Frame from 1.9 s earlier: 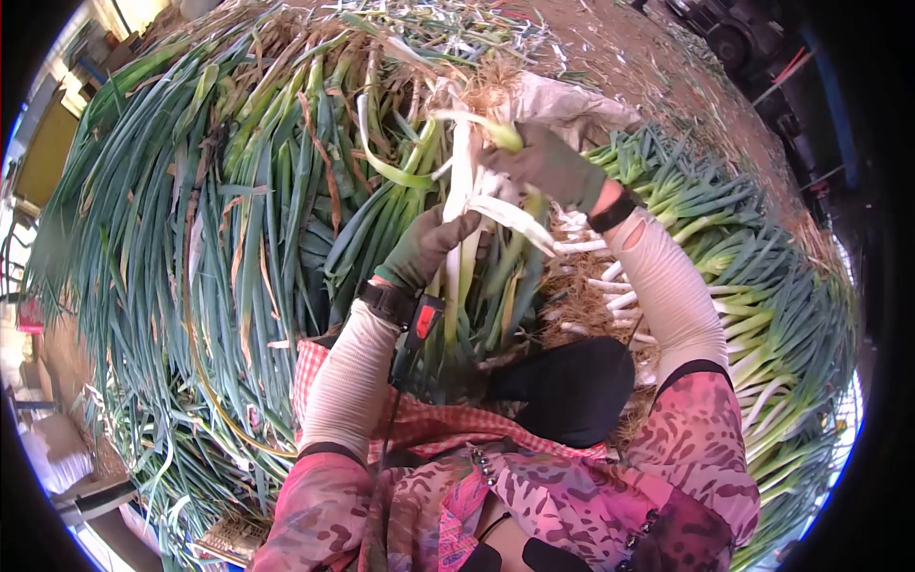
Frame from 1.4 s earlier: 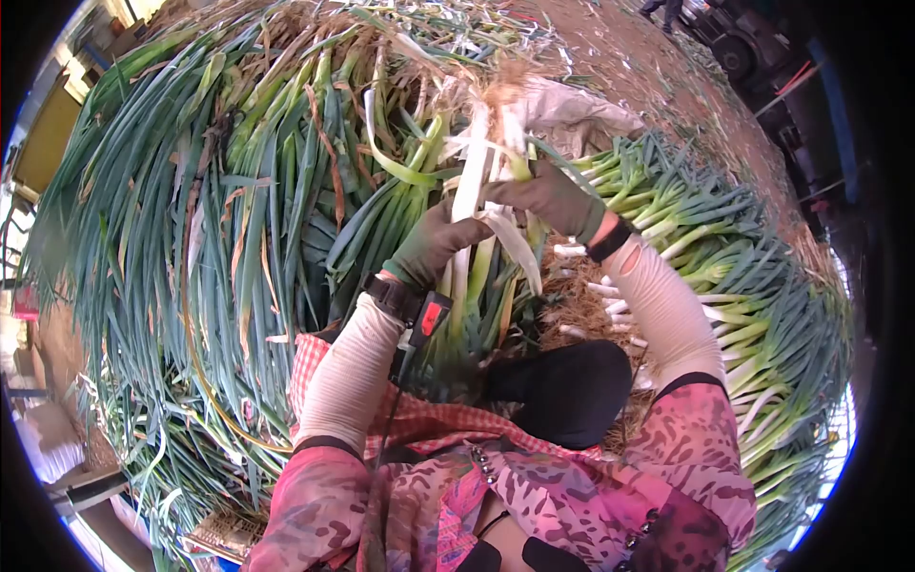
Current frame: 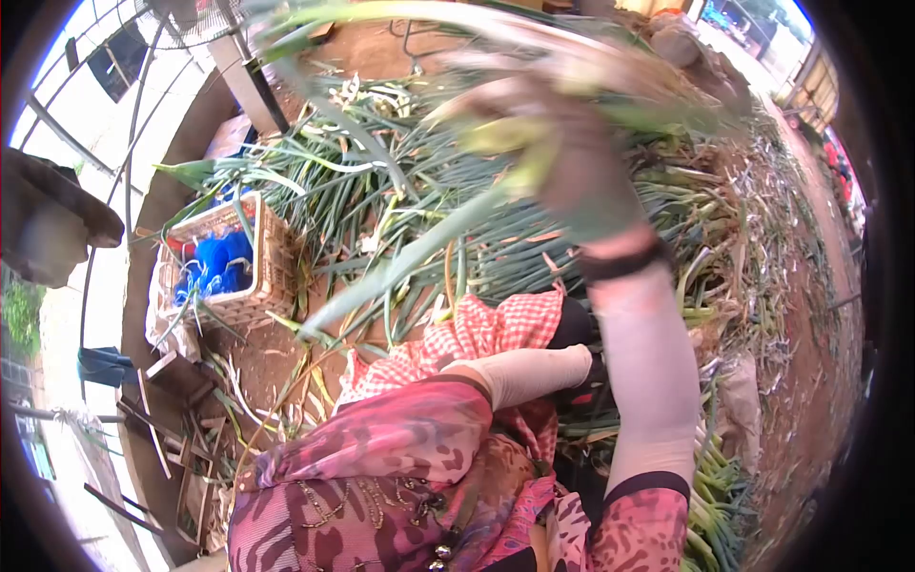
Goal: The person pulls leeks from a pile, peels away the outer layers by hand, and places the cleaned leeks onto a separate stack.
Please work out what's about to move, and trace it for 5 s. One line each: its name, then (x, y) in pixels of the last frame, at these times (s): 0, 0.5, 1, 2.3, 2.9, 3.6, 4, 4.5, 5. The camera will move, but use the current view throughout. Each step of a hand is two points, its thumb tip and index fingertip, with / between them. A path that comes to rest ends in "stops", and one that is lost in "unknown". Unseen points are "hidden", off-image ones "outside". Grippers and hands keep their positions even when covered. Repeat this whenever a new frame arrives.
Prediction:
bunch of leeks: (589, 383) (620, 372) (647, 376) (650, 358) (655, 403) (612, 418) (614, 430) (606, 436) (601, 429)
single leek: (500, 29) (319, 276) (319, 276) (319, 276) (319, 276) (319, 276) (322, 286) (335, 259) (336, 257)
peeled leek leaf: (443, 232) (598, 354) (678, 405) (709, 405) hidden hidden hidden hidden hidden
left hand: (641, 373)/(639, 362) (656, 373)/(673, 347) (666, 376)/(658, 364) (673, 352)/(665, 356) (659, 422)/(671, 397) (361, 291)/(361, 288) (370, 328)/(364, 334) (367, 270)/(374, 282) (369, 284)/(370, 288)
right hand: (517, 132)/(504, 83) (717, 332)/(719, 301) (674, 400)/(684, 381) (684, 437)/(678, 427) (674, 399)/(667, 360) (660, 475)/(671, 461) (643, 479)/(646, 469) (632, 489)/(637, 478) (627, 484)/(635, 474)

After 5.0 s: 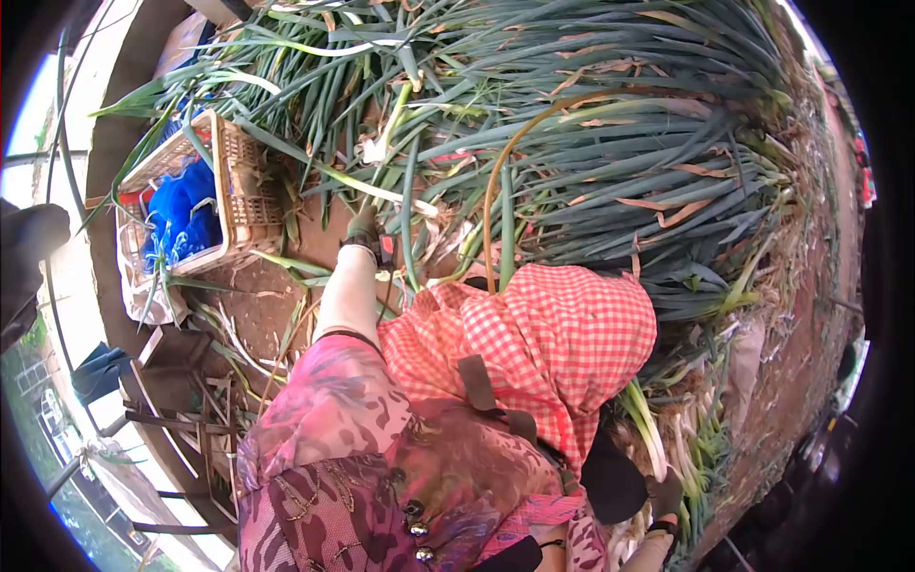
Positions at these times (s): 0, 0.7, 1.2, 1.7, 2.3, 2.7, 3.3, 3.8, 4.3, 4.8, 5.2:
bunch of leeks: (639, 412) (645, 410) (639, 401) (661, 427) hidden outside hidden hidden hidden hidden hidden
single leek: (329, 172) (316, 151) (245, 126) (371, 132) hidden hidden hidden hidden hidden hidden hidden
bunch of leeks: (722, 295) (722, 295) (722, 295) (722, 295) (722, 295) (722, 295) (722, 295) (722, 295) (732, 301) (753, 268) (760, 292)
left hand: (375, 204)/(377, 208) (402, 168)/(409, 177) (323, 147)/(332, 151) outside (739, 377)/(742, 368) (715, 399)/(711, 396) (720, 436)/(716, 430) (721, 369)/(716, 357) (744, 316)/(742, 306) (761, 275)/(759, 261) (761, 282)/(756, 274)
right hand: (651, 479)/(659, 467) (657, 471)/(664, 457) (654, 472)/(662, 462) (675, 491)/(690, 482) unknown

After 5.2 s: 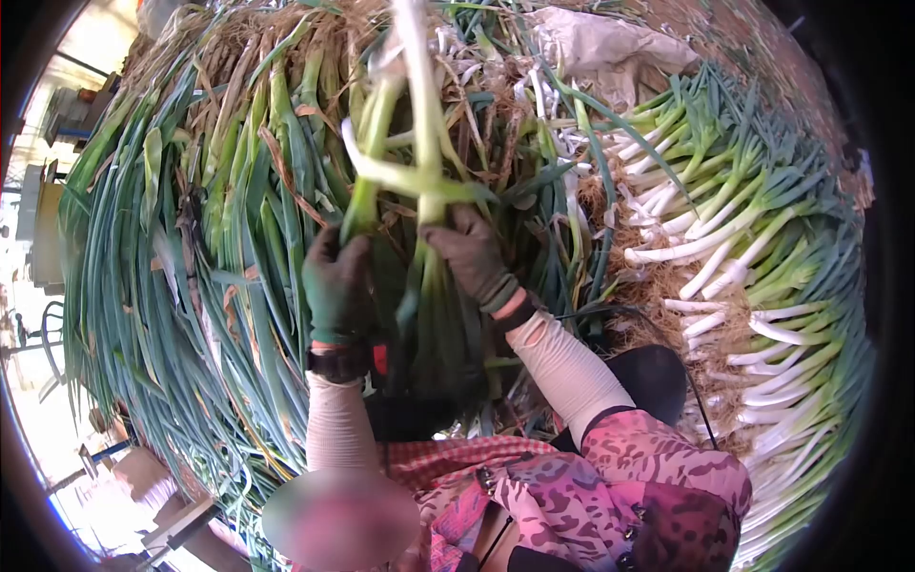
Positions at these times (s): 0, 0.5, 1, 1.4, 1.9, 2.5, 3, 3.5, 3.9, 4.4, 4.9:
bunch of leeks: (400, 200) (318, 238) (324, 274) (163, 432) hidden outside outside (369, 536) (440, 367) (390, 296) (422, 259)
bunch of unpeeled leeks: (512, 193) (498, 225) (510, 223) (493, 193) (110, 271) hidden hidden hidden hidden hidden hidden
peeled leek skin: hidden hidden hidden hidden hidden (665, 175) (654, 473) (776, 163) (536, 390) hidden hidden
single leek: hidden hidden hidden hidden hidden hidden hidden hidden hidden (525, 133) (525, 157)
left hand: (366, 236)/(363, 227) (347, 248)/(345, 242) (359, 292)/(352, 281) (197, 436)/(183, 385) unknown
right hand: (422, 231)/(418, 217) (489, 207)/(493, 203) (503, 209)/(508, 201) (496, 140)/(475, 125) (125, 211)/(121, 193) (728, 245)/(722, 201) (640, 486)/(622, 448) (798, 172)/(790, 162) (579, 341)/(568, 337) (555, 122)/(556, 119) (513, 181)/(524, 166)

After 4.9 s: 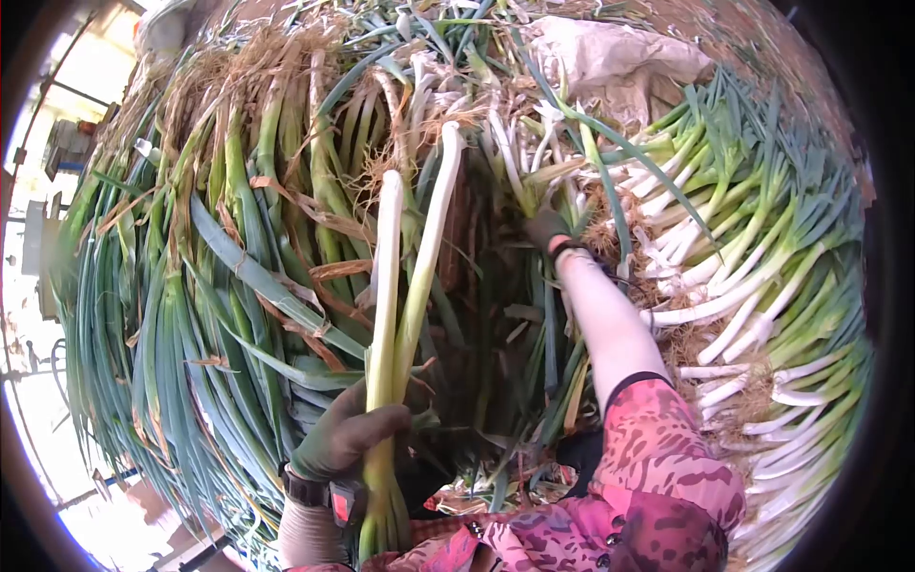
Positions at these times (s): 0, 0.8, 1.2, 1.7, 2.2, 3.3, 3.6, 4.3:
bunch of leeks: (386, 379) (392, 571) outside outside outside hidden hidden hidden
single leek: (526, 200) (573, 469) outside outside outside hidden hidden hidden
left hand: (405, 412)/(413, 387) outside outside unknown
right hand: (514, 229)/(526, 209) (566, 488)/(541, 458) outside unknown

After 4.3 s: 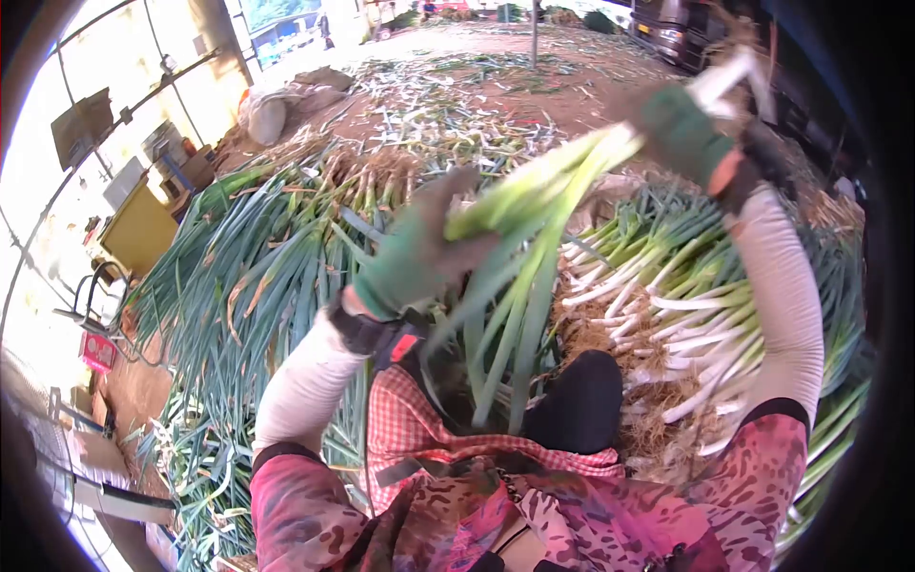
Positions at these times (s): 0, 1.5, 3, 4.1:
bunch of leeks: (565, 179) (789, 349) hidden hidden
bunch of unpeeled leeks: hidden (529, 280) (521, 288) (501, 252)
left hand: (486, 241)/(473, 179) (492, 299)/(494, 300) (470, 291)/(469, 290) (462, 289)/(459, 282)
right hand: (631, 132)/(621, 113) (804, 335)/(812, 327) (528, 301)/(549, 306) (496, 278)/(505, 277)

